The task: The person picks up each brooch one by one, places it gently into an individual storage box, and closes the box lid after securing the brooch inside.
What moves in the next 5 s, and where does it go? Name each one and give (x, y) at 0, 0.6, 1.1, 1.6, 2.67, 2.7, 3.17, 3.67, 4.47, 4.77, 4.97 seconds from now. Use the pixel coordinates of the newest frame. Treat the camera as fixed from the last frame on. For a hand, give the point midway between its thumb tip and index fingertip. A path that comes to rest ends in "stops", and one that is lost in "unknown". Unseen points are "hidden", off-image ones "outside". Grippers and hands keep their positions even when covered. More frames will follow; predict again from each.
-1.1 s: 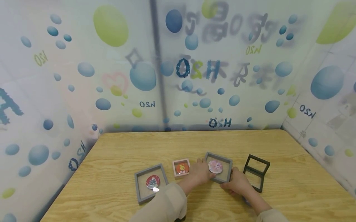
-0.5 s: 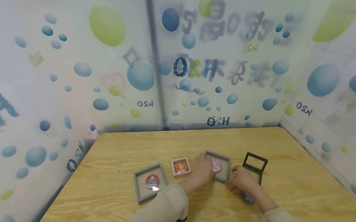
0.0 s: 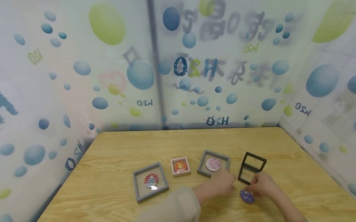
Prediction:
round purple brooch: (247, 196) (246, 195) (248, 190) (250, 175) stops
left hand: (230, 187) (240, 197) (240, 189) (242, 173) (242, 175) (242, 175) (242, 178) (241, 175) (244, 161) (243, 163) (244, 167)
right hand: (246, 190) (249, 198) (249, 194) (250, 179) (252, 179) (252, 179) (252, 179) (254, 182) (251, 191) stops

